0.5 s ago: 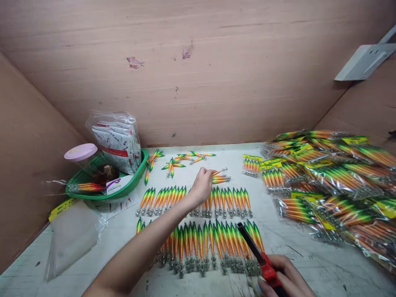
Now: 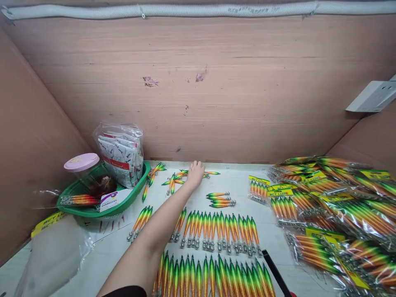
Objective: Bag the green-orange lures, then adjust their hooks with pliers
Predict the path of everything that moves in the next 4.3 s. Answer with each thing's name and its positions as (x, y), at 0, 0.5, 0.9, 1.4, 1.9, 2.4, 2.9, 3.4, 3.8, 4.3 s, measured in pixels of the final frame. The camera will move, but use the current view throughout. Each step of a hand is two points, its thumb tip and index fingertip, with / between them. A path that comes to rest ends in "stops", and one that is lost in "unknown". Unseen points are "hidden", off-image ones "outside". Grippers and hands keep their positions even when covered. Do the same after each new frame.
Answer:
red and black utility lighter: hidden (259, 237) (258, 203) (255, 225) (250, 231) (248, 230) (245, 229) (248, 231) stops
green-orange squid lure: hidden (207, 170) (222, 199) (212, 208) (207, 211) (207, 209) (206, 210) (208, 207) (208, 207) (206, 211)
left hand: (208, 175)/(207, 169) (206, 171)/(209, 175) (223, 199)/(227, 204) (214, 213)/(217, 202) (210, 218)/(215, 199) (208, 217)/(215, 200) (207, 213)/(218, 208) (206, 217)/(216, 200) (207, 216)/(217, 202) (205, 212)/(216, 213)

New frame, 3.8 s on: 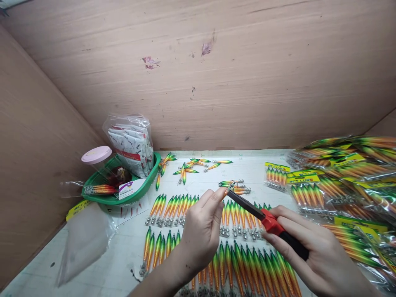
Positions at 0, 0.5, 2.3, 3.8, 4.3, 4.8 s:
red and black utility lighter: (269, 221) (270, 222) (358, 213) hidden hidden (295, 234)
green-orange squid lure: hidden hidden (223, 159) (232, 169) (235, 169) (235, 169)
green-orange squid lure: hidden hidden (225, 170) hidden (213, 167) (221, 197)
left hand: (221, 204)/(232, 190) (220, 200)/(232, 201) (220, 159)/(216, 161) (231, 167)/(229, 164) (221, 167)/(219, 166) (225, 203)/(216, 200)
right hand: (269, 235)/(265, 235) (269, 238)/(267, 240) (352, 228)/(347, 226) unknown

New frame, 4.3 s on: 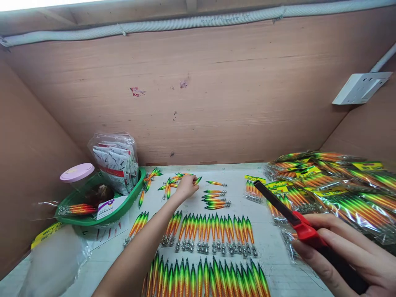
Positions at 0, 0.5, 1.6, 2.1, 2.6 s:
red and black utility lighter: hidden (249, 241) hidden hidden (258, 239)
green-orange squid lure: (196, 181) (194, 211) (188, 207) stops
green-orange squid lure: hidden hidden hidden (158, 176) (174, 188)
left hand: (203, 181)/(201, 181) (191, 216)/(188, 214) (171, 184)/(167, 180) (162, 175)/(158, 174) (171, 188)/(166, 187)

